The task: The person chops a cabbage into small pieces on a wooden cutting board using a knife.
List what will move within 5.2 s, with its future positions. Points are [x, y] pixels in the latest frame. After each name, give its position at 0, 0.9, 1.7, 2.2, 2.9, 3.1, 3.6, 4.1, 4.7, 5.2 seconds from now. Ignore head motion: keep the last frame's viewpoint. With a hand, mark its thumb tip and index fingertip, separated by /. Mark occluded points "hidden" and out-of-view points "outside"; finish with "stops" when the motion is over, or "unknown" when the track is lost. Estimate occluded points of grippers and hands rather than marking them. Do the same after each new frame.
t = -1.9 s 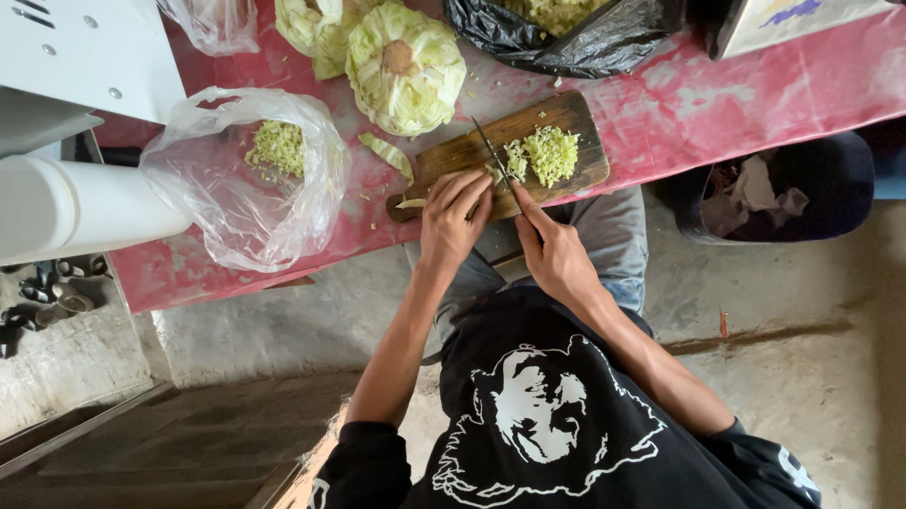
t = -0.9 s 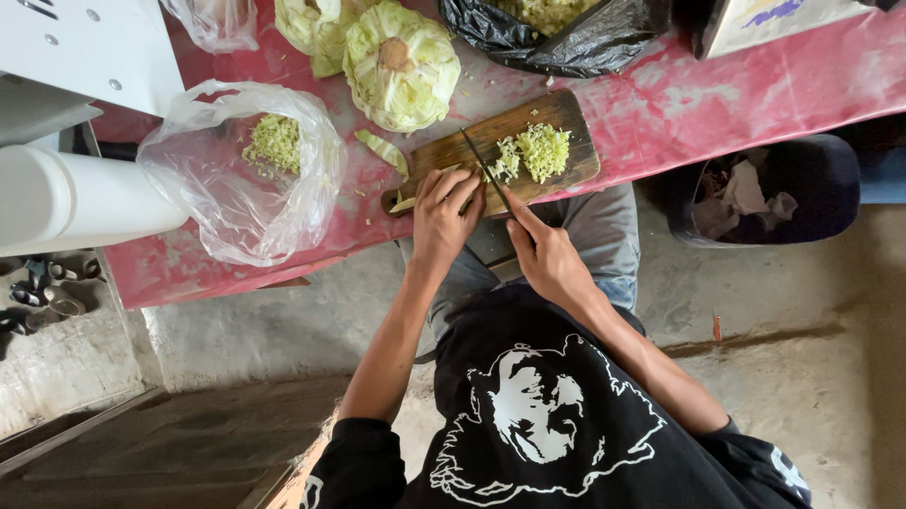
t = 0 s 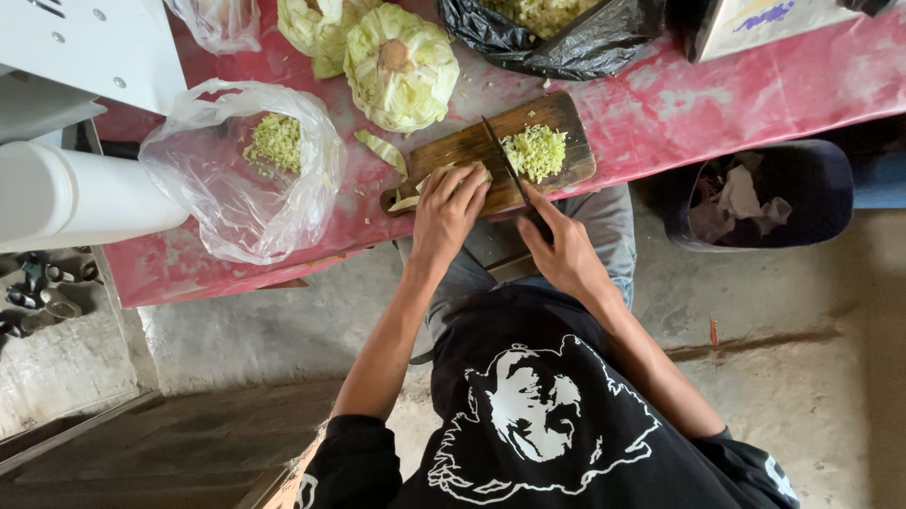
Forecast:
black-handled kitchen knife: [514, 174] [506, 190] [505, 176] [496, 167] [493, 170] [500, 174] stops
right hand: [518, 220]/[525, 174] [524, 248]/[527, 199] [522, 236]/[523, 192] [512, 230]/[513, 185] [509, 231]/[511, 186] [516, 236]/[519, 190] [513, 239]/[514, 192] [517, 241]/[518, 197] stops

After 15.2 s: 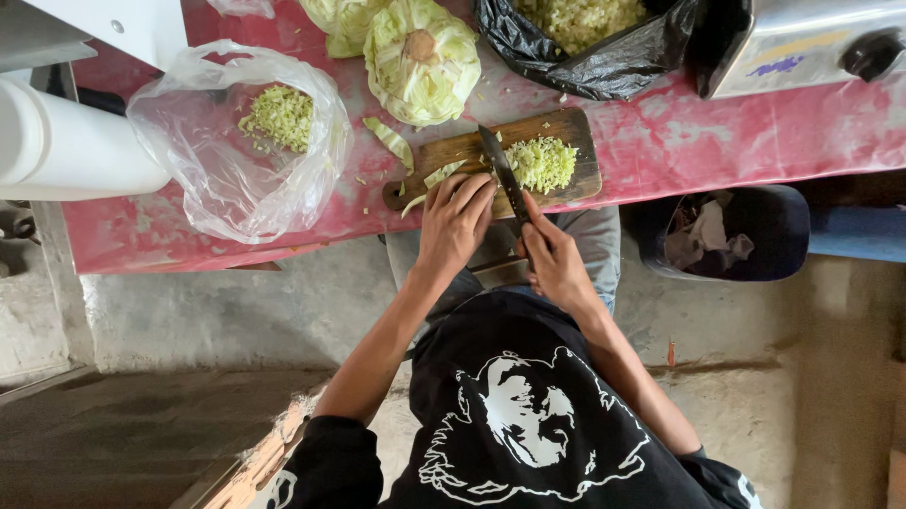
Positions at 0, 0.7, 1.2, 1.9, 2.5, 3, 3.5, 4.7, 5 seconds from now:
black-handled kitchen knife: [510, 184] [505, 209] [499, 188] [521, 194] [510, 207] [533, 202] [539, 216] [512, 217] [519, 212]
bunch of cabbage leaf strips: [474, 174] [450, 176] [453, 168] [463, 189] [465, 184] [477, 191] [489, 202] [486, 192] [481, 195]
left hand: [488, 200]/[493, 181] [461, 199]/[456, 175] [463, 196]/[453, 187] [470, 199]/[462, 189] [468, 195]/[458, 170] [485, 201]/[466, 190] [500, 212]/[485, 203] [488, 203]/[481, 193] [484, 206]/[480, 182]
right hand: [526, 231]/[526, 193] [526, 260]/[524, 218] [516, 240]/[520, 199] [531, 245]/[539, 203] [535, 260]/[534, 221] [555, 252]/[556, 209] [559, 262]/[556, 219] [529, 274]/[532, 233] [535, 273]/[539, 230]

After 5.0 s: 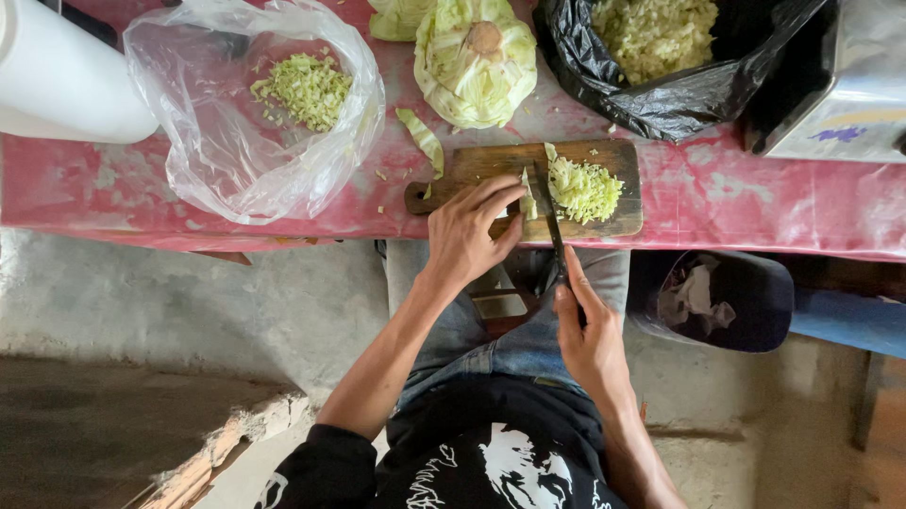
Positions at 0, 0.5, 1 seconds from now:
left hand: [519, 213]/[521, 188] [527, 211]/[523, 198] [517, 216]/[523, 216]

